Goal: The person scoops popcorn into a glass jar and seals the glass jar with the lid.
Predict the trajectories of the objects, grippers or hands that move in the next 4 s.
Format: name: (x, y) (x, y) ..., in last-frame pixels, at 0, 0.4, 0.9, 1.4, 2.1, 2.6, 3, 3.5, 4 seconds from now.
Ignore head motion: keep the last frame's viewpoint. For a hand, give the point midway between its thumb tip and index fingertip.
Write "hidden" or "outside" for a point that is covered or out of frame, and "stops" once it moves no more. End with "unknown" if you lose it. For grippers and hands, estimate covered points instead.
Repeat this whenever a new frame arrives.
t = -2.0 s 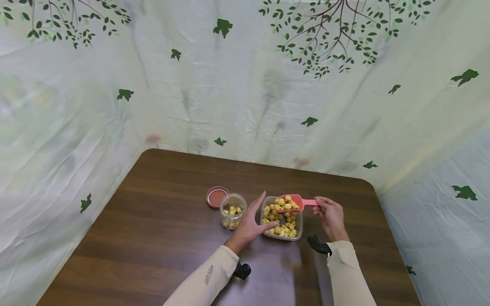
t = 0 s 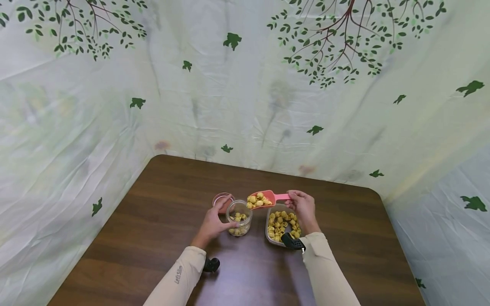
pink plastic scoop: (266, 199) (262, 201) (259, 202) (259, 202) (256, 201) (256, 201) (257, 201) (265, 197) (281, 195)
left hand: (229, 210) (230, 213) (230, 213) (230, 213) (230, 213) (229, 213) (229, 213) (230, 209) (240, 198)
right hand: (281, 192) (278, 193) (275, 194) (273, 193) (268, 190) (268, 190) (270, 191) (281, 188) (297, 186)

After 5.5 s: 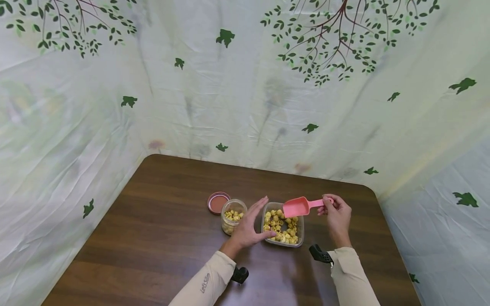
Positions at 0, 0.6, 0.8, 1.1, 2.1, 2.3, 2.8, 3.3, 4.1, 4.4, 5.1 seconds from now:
pink plastic scoop: (300, 207) (304, 214) (304, 216) (304, 219) (303, 226) (301, 227) (297, 229) (294, 230) (291, 231) (290, 231) (287, 231)
left hand: (266, 215) (264, 220) (263, 222) (262, 224) stops
right hand: (316, 196) (318, 202) (317, 204) (315, 206) (310, 211) (309, 212) (305, 216) (303, 218) (303, 221) (302, 223) (298, 227)

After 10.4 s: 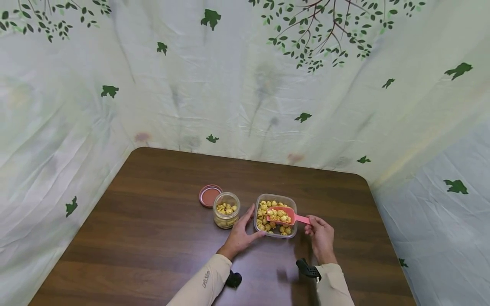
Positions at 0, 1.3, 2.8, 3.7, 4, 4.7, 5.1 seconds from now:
pink plastic scoop: (286, 216) (290, 196) (265, 188) (252, 194) (250, 197) (246, 198) (243, 197)
left hand: (253, 218) (255, 201) (215, 204) (217, 208) stops
right hand: (302, 215) (308, 196) (282, 183) (270, 187) (267, 190) (263, 189) (257, 186)

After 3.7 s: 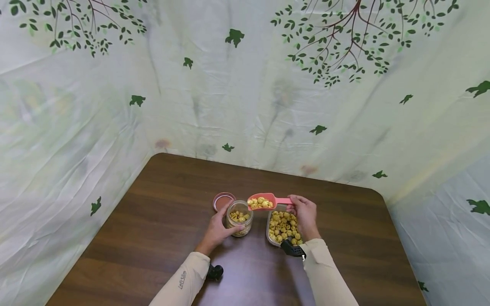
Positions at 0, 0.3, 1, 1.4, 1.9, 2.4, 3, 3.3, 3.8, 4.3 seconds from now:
pink plastic scoop: (266, 201) (264, 205) (260, 205) (257, 204) (258, 204) (259, 203) (267, 202) (272, 201) (280, 198) (291, 197)
left hand: (231, 213) (231, 214) (231, 214) (230, 214) (231, 214) (231, 213) (232, 210) (234, 206) (242, 201) (256, 203)
right hand: (284, 196) (281, 199) (277, 197) (272, 193) (269, 193) (275, 195) (286, 195) (291, 196) (300, 195) (310, 194)

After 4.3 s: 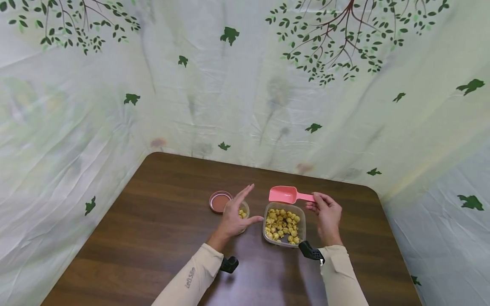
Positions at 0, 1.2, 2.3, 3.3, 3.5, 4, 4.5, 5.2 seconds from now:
pink plastic scoop: (287, 195) (303, 208) (302, 218) (296, 224) (296, 226) (292, 228) (287, 228) (286, 230)
left hand: (252, 201) (270, 220) (264, 227) stops
right hand: (306, 192) (323, 201) (316, 207) (307, 213) (308, 214) (305, 218) (300, 222) (298, 225)

